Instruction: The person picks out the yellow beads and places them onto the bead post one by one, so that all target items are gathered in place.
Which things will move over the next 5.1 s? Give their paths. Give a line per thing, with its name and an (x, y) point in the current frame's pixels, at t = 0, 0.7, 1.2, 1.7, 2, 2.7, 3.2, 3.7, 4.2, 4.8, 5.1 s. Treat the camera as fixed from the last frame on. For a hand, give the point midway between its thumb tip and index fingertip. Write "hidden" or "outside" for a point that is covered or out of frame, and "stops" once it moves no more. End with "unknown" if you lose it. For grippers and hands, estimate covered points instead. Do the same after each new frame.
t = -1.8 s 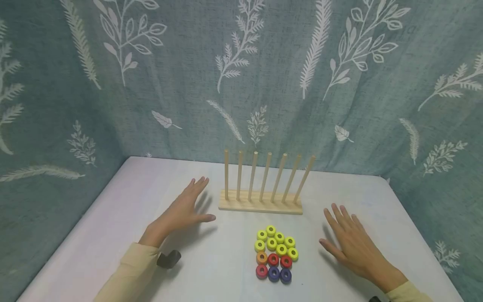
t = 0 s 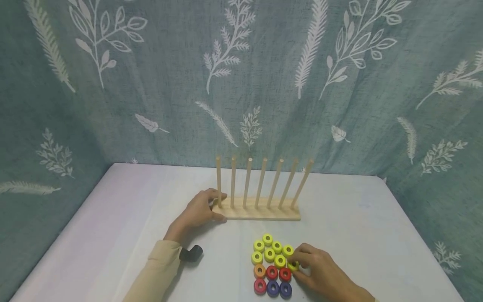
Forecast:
yellow ring bead: (293, 265) (302, 250) (303, 243) (299, 223) (295, 207) (269, 162) (263, 156) (261, 155) (250, 202) stops
right hand: (282, 266) (294, 251) (294, 243) (291, 225) (286, 208) (260, 165) (254, 157) (253, 156) (270, 169) (284, 234) (282, 247)

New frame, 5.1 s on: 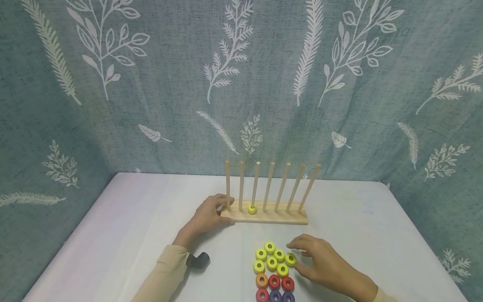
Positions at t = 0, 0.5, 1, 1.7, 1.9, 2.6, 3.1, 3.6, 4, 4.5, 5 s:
yellow ring bead: (290, 259) (290, 261) (291, 261) (290, 256) (290, 253) (289, 248) (287, 244) (282, 238) (276, 231) (271, 223) (266, 209)
right hand: (284, 255) (280, 263) (280, 262) (282, 256) (282, 255) (280, 251) (277, 246) (273, 240) (267, 234) (262, 225) (258, 212)

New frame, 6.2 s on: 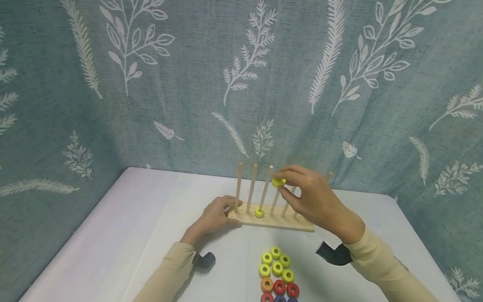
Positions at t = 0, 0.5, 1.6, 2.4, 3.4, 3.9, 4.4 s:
yellow ring bead: (278, 181) (278, 172) (273, 165) (260, 208) stops
right hand: (269, 183) (268, 174) (263, 167) (277, 183) (276, 240) (270, 251) (266, 251)

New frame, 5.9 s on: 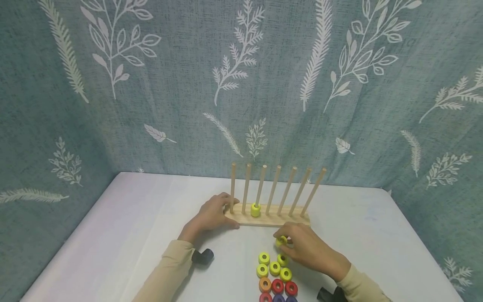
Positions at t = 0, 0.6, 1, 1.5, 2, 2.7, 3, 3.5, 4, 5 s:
yellow ring bead: (281, 241) (284, 230) (285, 224) (284, 213) (283, 201) (279, 190) (278, 184) (274, 176) (268, 168) (266, 166)
right hand: (270, 241) (272, 232) (272, 225) (273, 213) (272, 201) (268, 190) (267, 184) (262, 175) (257, 167) (251, 167)

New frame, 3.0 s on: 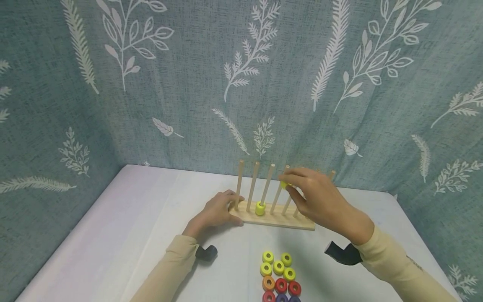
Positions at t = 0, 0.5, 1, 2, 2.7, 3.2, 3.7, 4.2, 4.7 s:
yellow ring bead: (285, 184) (282, 175) (276, 167) (273, 165) (262, 202) stops
right hand: (276, 183) (272, 174) (267, 166) (261, 166) (262, 167) (276, 187) (280, 219) (278, 252) (280, 262)

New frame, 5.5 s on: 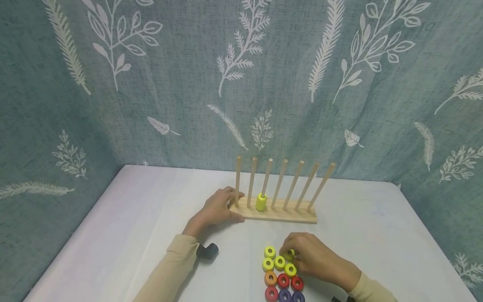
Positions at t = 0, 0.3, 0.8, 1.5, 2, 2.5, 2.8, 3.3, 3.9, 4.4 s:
yellow ring bead: (289, 255) (290, 253) (295, 247) (296, 240) (296, 233) (294, 227) (294, 223) (290, 218) (284, 205) (279, 194)
right hand: (278, 257) (279, 254) (282, 247) (285, 241) (286, 234) (283, 228) (285, 226) (281, 219) (275, 207) (269, 195)

